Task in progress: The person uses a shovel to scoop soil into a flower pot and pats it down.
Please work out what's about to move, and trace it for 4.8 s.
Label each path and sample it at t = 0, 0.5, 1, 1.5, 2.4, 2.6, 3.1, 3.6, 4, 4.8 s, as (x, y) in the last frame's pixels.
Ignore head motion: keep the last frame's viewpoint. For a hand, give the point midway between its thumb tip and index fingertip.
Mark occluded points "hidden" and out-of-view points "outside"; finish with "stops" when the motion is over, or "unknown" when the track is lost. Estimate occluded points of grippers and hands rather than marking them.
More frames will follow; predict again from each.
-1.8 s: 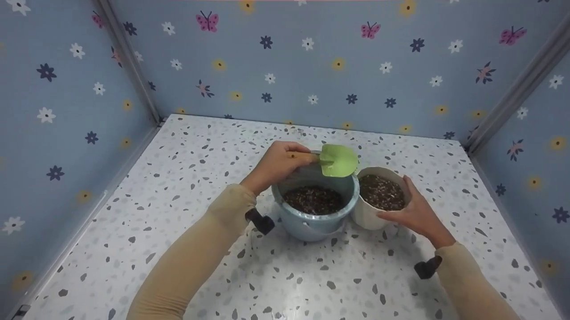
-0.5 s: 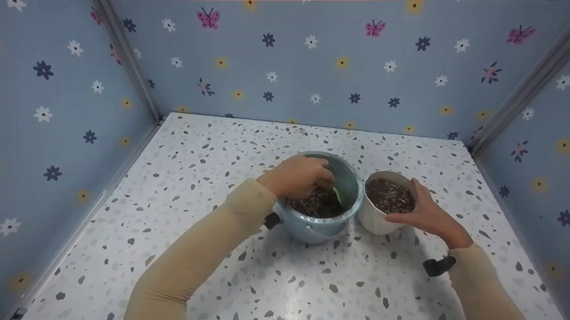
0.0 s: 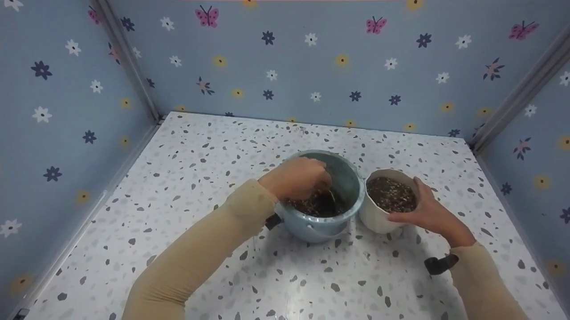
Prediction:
green shovel with wooden handle: (330, 193) (307, 184) (306, 188) (311, 191) (309, 195) (312, 196) (317, 193) (317, 187) (315, 184) (314, 178)
left hand: (317, 184) (299, 173) (293, 174) (294, 179) (294, 189) (299, 190) (301, 188) (298, 185) (297, 182) (297, 176)

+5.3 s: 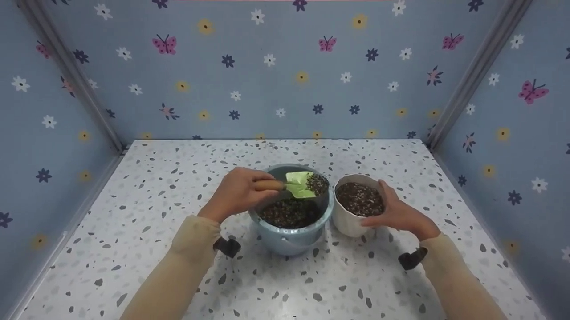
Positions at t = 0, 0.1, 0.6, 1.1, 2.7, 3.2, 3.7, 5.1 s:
green shovel with wooden handle: (292, 185) (296, 184) (310, 179) (327, 179) hidden (292, 174) (279, 196) (276, 201)
left hand: (274, 185) (277, 184) (293, 178) (311, 177) unknown

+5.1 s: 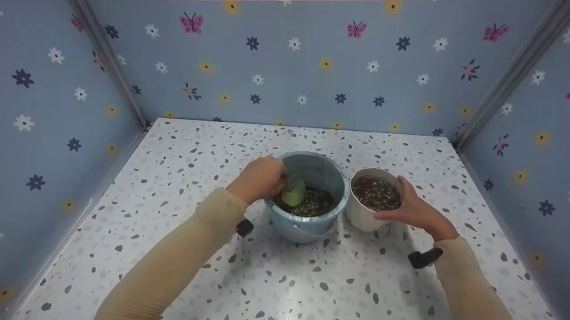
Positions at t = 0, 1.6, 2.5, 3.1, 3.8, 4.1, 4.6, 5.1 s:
green shovel with wooden handle: (290, 188) (305, 195) (305, 183) (297, 175) (321, 163) (335, 164) (352, 170) (353, 170)
left hand: (277, 178) (293, 190) (289, 176) (281, 170) (304, 157) (319, 158) (336, 162) (339, 161)

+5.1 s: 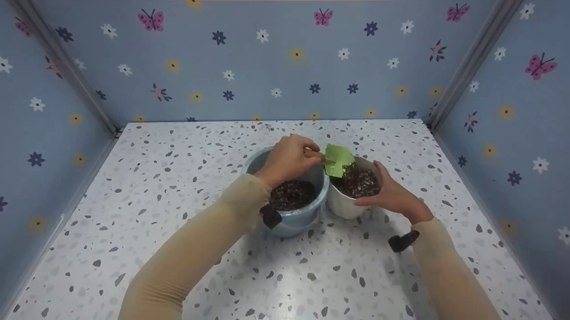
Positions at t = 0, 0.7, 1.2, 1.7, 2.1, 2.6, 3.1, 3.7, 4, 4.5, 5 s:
green shovel with wooden handle: (330, 159) (352, 162) (344, 161) (353, 168) (349, 161) (362, 167) (360, 178) (350, 159) (353, 154) (365, 167) (366, 173)
left hand: (314, 152) (338, 156) (330, 154) (337, 162) (337, 156) (348, 161) (349, 164) (342, 145) (342, 147) (352, 160) (354, 169)

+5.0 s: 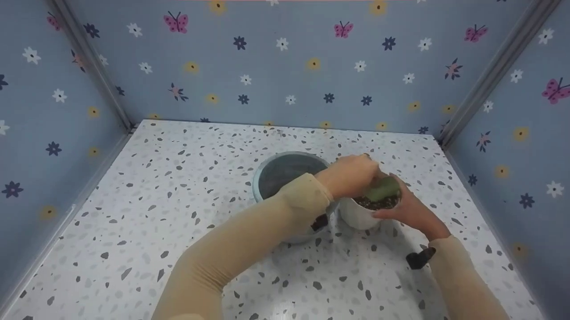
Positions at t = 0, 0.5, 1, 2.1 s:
green shovel with wooden handle: (379, 185) (367, 176) (337, 164) hidden
left hand: (367, 180) (354, 171) (318, 153) unknown

